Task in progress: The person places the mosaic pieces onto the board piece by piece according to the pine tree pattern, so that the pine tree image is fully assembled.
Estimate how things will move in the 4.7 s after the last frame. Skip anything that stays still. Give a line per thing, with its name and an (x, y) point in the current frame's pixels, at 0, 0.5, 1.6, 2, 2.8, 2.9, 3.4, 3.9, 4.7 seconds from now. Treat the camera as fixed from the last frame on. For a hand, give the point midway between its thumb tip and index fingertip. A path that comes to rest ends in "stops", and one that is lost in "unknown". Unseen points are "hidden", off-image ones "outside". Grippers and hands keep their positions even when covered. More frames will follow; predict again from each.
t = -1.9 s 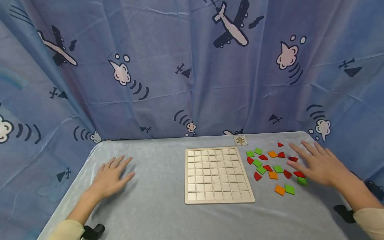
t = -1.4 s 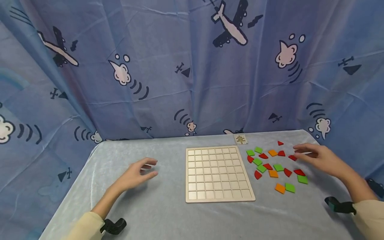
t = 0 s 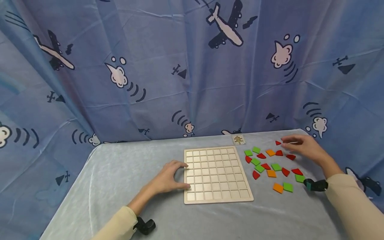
small red triangle mosaic piece: (278, 143) (278, 143) (277, 142) (280, 141) (279, 141) (278, 141) (269, 140) (259, 141) (239, 146)
right hand: (287, 142) (282, 140) (280, 143) (283, 143) (283, 142) (282, 143) (274, 141) (263, 141) (243, 146)

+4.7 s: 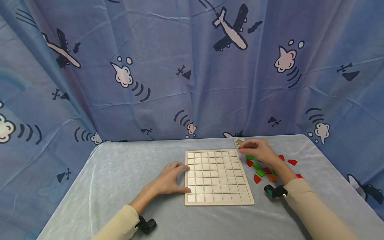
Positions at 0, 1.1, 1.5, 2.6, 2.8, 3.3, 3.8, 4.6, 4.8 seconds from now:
small red triangle mosaic piece: (241, 149) (215, 153) (212, 154) stops
right hand: (245, 149) (221, 151) (217, 152) (217, 152) (217, 152) (217, 151) (229, 147) (253, 153) (254, 157)

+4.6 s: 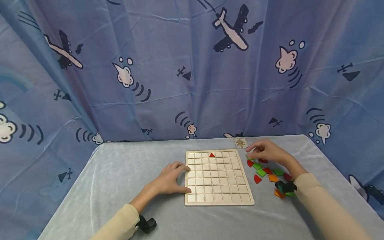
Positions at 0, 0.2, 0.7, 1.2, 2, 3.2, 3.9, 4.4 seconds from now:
red quarter-circle mosaic piece: (250, 163) (250, 163) (250, 163) (249, 162) (251, 162) (246, 159) (238, 157) (226, 156)
right hand: (253, 154) (255, 157) (254, 161) (255, 162) (255, 162) (253, 159) (244, 155) (232, 154)

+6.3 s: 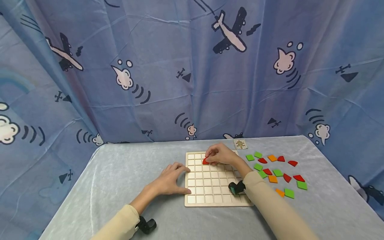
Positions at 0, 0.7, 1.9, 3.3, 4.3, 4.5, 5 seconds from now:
right hand: (212, 159) (212, 159) (213, 159) (247, 154) (265, 158) stops

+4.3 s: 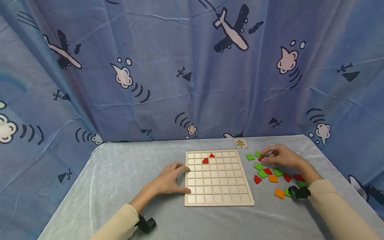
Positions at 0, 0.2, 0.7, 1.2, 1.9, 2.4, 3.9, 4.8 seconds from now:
red quarter-circle mosaic piece: (262, 160) (262, 160) (262, 159) (263, 159) (264, 159) (262, 156) (248, 158) (238, 157)
right hand: (266, 158) (267, 159) (267, 160) (268, 161) (269, 160) (267, 157) (253, 157) (243, 155)

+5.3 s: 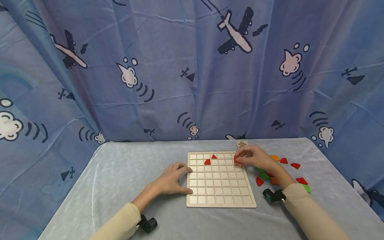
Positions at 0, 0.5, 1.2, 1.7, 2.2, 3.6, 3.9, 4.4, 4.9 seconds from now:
red quarter-circle mosaic piece: (237, 161) (229, 161) (222, 161) stops
right hand: (241, 158) (234, 158) (227, 159) (227, 160) (230, 158) (263, 160) (265, 162) (265, 165) (263, 167)

